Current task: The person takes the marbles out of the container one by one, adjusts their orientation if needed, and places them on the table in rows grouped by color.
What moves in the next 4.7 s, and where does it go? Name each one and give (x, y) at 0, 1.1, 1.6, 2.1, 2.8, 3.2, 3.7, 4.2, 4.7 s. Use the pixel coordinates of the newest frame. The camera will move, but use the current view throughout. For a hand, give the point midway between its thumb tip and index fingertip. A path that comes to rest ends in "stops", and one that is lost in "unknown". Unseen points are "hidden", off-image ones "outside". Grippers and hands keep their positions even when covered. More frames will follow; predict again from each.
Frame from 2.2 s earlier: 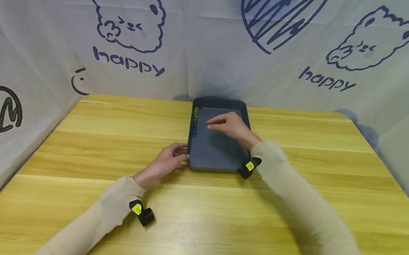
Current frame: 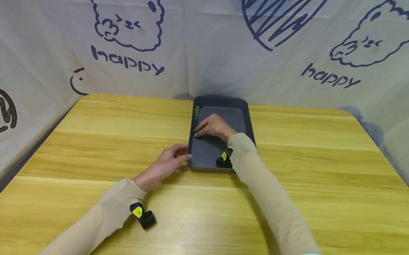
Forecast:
blue glass marble: (195, 134) (200, 121) (203, 130) (203, 157) (193, 181) (193, 188) stops
right hand: (194, 133) (200, 121) (202, 130) (202, 156) (193, 178) (192, 185) stops

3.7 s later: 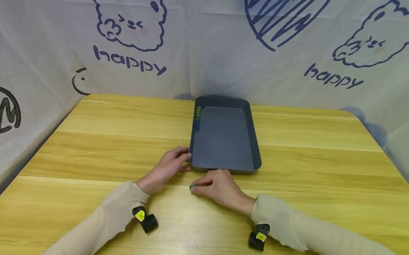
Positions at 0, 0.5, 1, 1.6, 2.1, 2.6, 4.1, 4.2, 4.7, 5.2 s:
right hand: (191, 184) (190, 186) (191, 186) (192, 186) (192, 185) (191, 187) (193, 185) (193, 185) (197, 183) (208, 155)

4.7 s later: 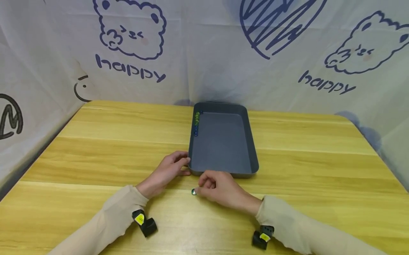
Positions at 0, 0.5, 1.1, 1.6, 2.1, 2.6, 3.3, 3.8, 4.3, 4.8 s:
blue glass marble: (196, 135) (196, 135) (196, 135) (196, 135) (196, 135) (196, 135) (196, 135) (196, 135) (198, 132) (201, 126)
right hand: (196, 186) (206, 159) (208, 128) (205, 124) (200, 127) (196, 131) (195, 135) (195, 135) (197, 132) (199, 126)

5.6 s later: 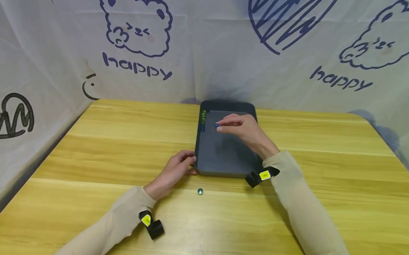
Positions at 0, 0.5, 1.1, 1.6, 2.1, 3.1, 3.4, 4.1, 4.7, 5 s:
blue glass marble: (217, 125) (223, 135) (229, 152) (219, 162) (215, 171) (211, 199) (211, 194) stops
right hand: (215, 127) (222, 136) (227, 152) (219, 160) (214, 171) (209, 194) (210, 192) stops

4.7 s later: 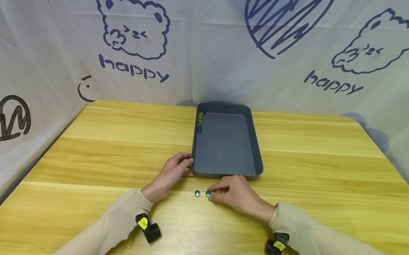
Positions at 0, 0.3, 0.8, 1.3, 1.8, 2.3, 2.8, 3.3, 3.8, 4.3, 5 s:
right hand: (207, 191) (206, 191) (206, 190) (206, 189) (206, 188) (209, 190) (213, 179) (215, 157) (228, 142) (227, 132) (214, 129)

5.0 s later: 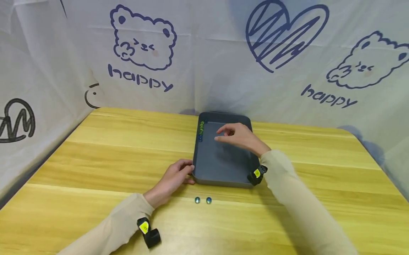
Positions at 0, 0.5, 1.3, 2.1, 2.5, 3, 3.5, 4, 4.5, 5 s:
right hand: (215, 136) (208, 134) (204, 137) (201, 139) (199, 140) (199, 141) (200, 139) (202, 138) stops

